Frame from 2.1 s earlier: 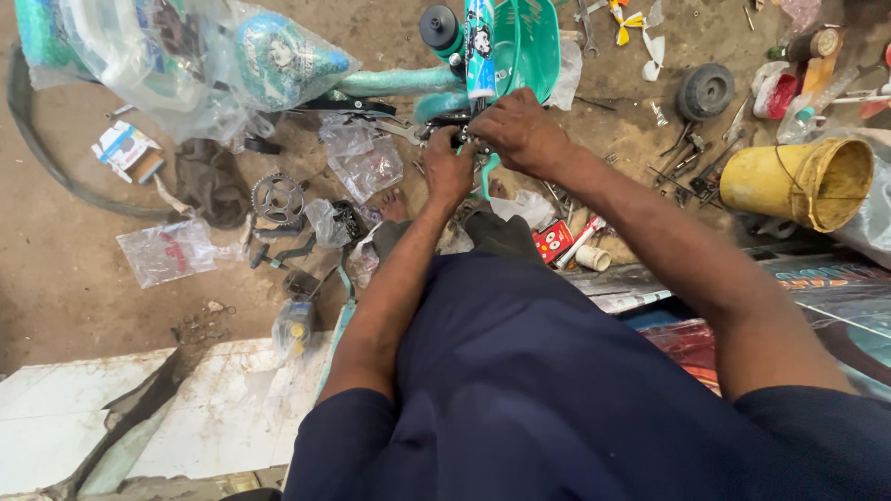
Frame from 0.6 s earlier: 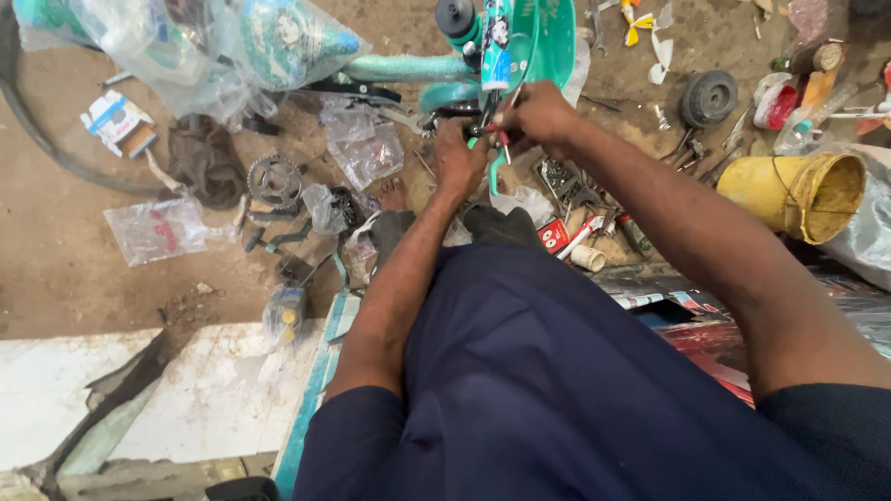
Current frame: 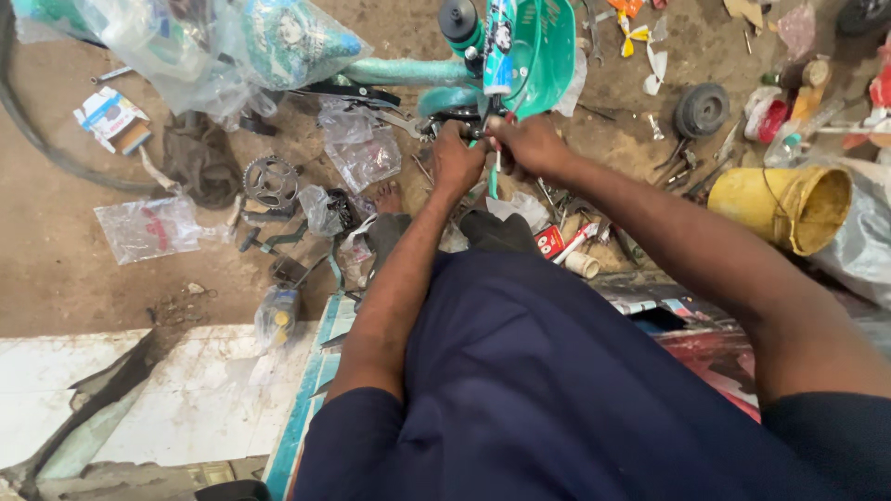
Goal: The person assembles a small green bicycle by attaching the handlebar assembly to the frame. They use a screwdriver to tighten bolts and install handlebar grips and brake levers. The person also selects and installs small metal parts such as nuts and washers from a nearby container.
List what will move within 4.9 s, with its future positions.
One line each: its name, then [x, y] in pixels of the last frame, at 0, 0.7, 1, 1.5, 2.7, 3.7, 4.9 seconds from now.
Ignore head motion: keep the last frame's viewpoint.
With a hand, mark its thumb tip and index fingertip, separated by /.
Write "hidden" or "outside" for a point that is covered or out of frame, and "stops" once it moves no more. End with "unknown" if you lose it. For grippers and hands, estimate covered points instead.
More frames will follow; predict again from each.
right hand: [492, 133]/[505, 146] [511, 140]/[514, 128] [500, 128]/[513, 134] [510, 139]/[520, 128] [503, 146]/[495, 140] [527, 157]/[519, 153] [509, 156]/[509, 144]

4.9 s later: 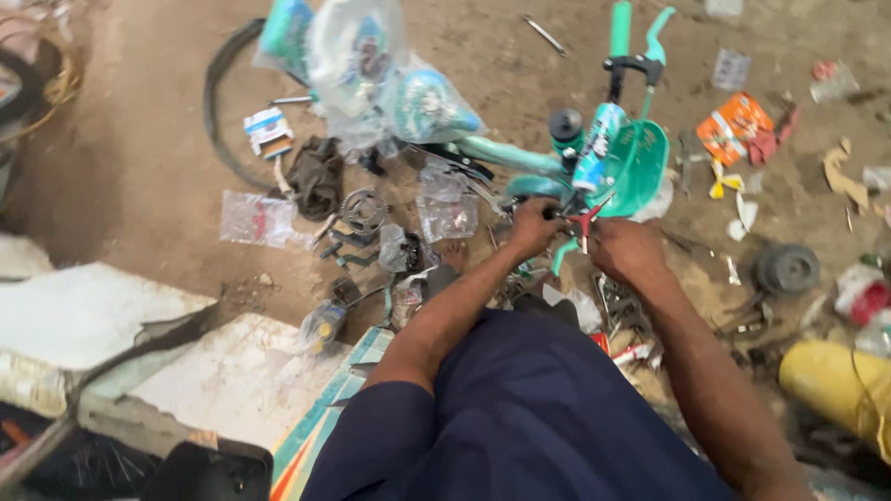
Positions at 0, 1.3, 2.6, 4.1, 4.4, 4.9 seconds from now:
red-handled screwdriver: [586, 223] [600, 222] [607, 246] [611, 257] [684, 301] [720, 325]
green brake lever: [562, 252] [574, 251] [583, 247] [559, 219] [581, 220] [581, 220]
left hand: [568, 224]/[559, 207] [555, 208]/[554, 214] [560, 194]/[563, 211] [567, 181]/[553, 188] [571, 189]/[582, 174] [665, 261]/[676, 247]
right hand: [589, 243]/[591, 234] [605, 230]/[604, 225] [590, 238]/[600, 244] [611, 245]/[607, 230] [675, 278]/[676, 251] [726, 293]/[715, 285]

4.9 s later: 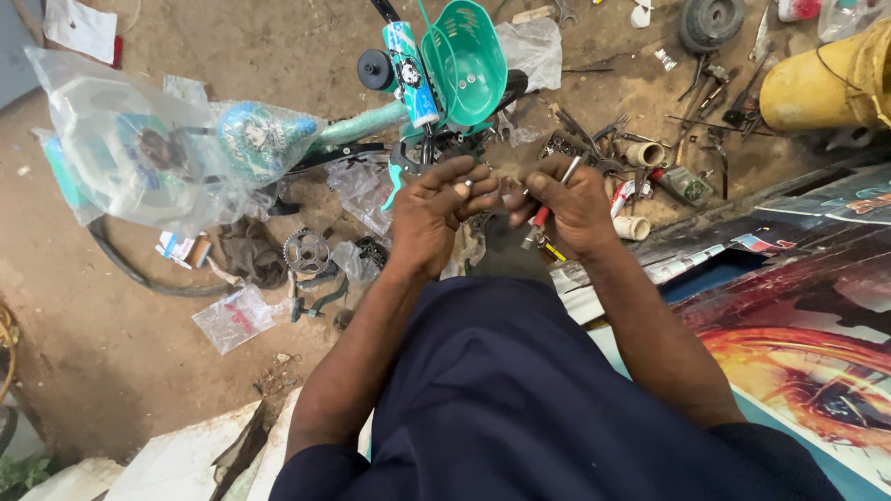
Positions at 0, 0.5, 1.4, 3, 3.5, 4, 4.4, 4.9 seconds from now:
red-handled screwdriver: [546, 209] [550, 243] [575, 237] [576, 147] [559, 151] [546, 159] [552, 164] [570, 156]
small silver bolt: [522, 192] [504, 198] [552, 190] [566, 128] hidden hidden hidden hidden
small silver nut: [469, 184] [482, 192] [543, 189] [568, 121] hidden hidden hidden hidden
left hand: [462, 185]/[469, 161] [468, 194]/[474, 177] [534, 191]/[540, 185] [568, 122]/[564, 127] unknown
right hand: [532, 177]/[522, 174] [521, 207]/[515, 192] [557, 200]/[562, 193] [567, 133]/[566, 132] [557, 144]/[555, 143] [543, 140]/[540, 144] [545, 142]/[547, 152] [563, 146]/[562, 148]

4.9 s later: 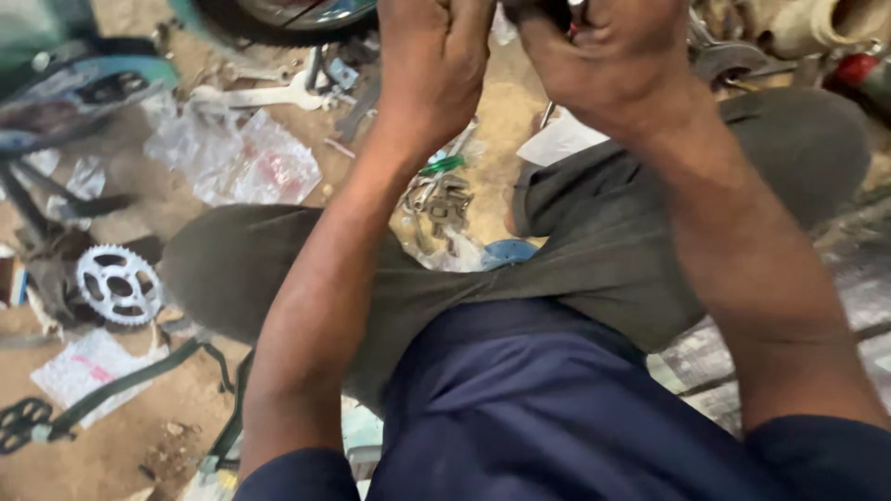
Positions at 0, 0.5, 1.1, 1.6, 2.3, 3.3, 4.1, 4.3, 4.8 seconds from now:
red-handled screwdriver: [568, 42] hidden hidden hidden [497, 129] [482, 146] [473, 152] [474, 148] [471, 136]
small silver bolt: hidden hidden hidden hidden [407, 85] [395, 107] [393, 109] [395, 108] [401, 96]
small silver nut: hidden hidden hidden hidden [399, 88] [390, 107] [401, 106] stops
left hand: outside/[469, 11] [449, 76]/[455, 80] [309, 86]/[305, 82] [315, 76]/[309, 74] [395, 95]/[379, 66] [382, 121]/[385, 92] [385, 112]/[396, 101] [390, 111]/[398, 106] [399, 114]/[394, 104]

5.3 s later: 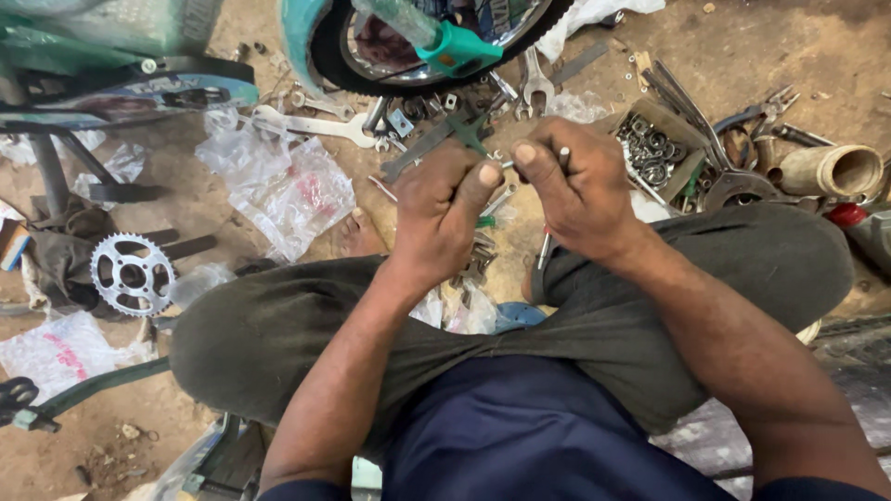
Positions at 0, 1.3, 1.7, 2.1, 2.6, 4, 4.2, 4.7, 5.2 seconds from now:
red-handled screwdriver: [554, 206] [583, 201] [574, 209] [589, 192] [575, 196] [550, 234] [544, 232] [535, 234] [529, 221]
small silver bolt: [508, 164] [542, 156] [536, 168] [551, 149] [536, 156] [475, 187] [475, 187] [480, 183] [487, 172]
small silver nut: hidden hidden hidden hidden hidden [461, 187] [465, 186] [467, 183] [479, 172]
left hand: [495, 165]/[488, 172] [448, 186]/[444, 180] [445, 184]/[442, 181] [431, 172]/[441, 159] [448, 166]/[447, 157] [460, 201]/[438, 183] [462, 203]/[438, 184] [462, 202]/[441, 191] [478, 191]/[467, 168]
right hand: [523, 143]/[532, 158] [552, 153]/[563, 153] [543, 169]/[552, 163] [557, 150]/[565, 146] [544, 156]/[554, 151] [498, 197]/[495, 177] [493, 198]/[493, 178] [491, 192]/[494, 178] [501, 163]/[504, 174]

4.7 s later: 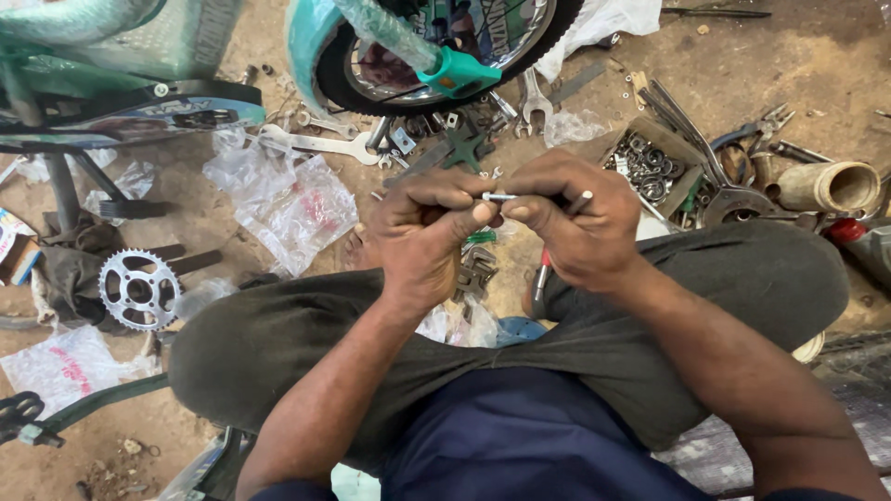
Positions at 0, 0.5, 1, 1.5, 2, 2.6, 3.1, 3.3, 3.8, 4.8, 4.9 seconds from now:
red-handled screwdriver: [555, 246] [547, 233] [539, 226] [539, 224] [538, 227] [517, 219] [525, 217] [525, 219] [541, 228] [609, 221] [615, 221]
small silver bolt: [500, 196] [505, 185] [499, 178] [499, 177] [498, 180] hidden hidden hidden hidden hidden hidden
small silver nut: [486, 196] [497, 185] [494, 178] [493, 177] hidden hidden hidden hidden hidden hidden hidden
left hand: [481, 215]/[460, 205] [496, 204]/[485, 181] [481, 185]/[477, 174] [492, 186]/[481, 174] [492, 178]/[489, 178] [479, 191]/[475, 186] [489, 200]/[490, 206] [491, 200]/[488, 206] [491, 183]/[500, 160] [563, 150]/[542, 189] [570, 141]/[555, 180]
right hand: [511, 205]/[514, 191] [519, 176]/[522, 187] [510, 168]/[515, 179] [509, 165]/[513, 178] [503, 173]/[512, 179] [486, 171]/[504, 176] [488, 186]/[502, 181] [496, 182]/[512, 182] [509, 154]/[509, 185] [579, 180]/[594, 176] [585, 173]/[596, 168]

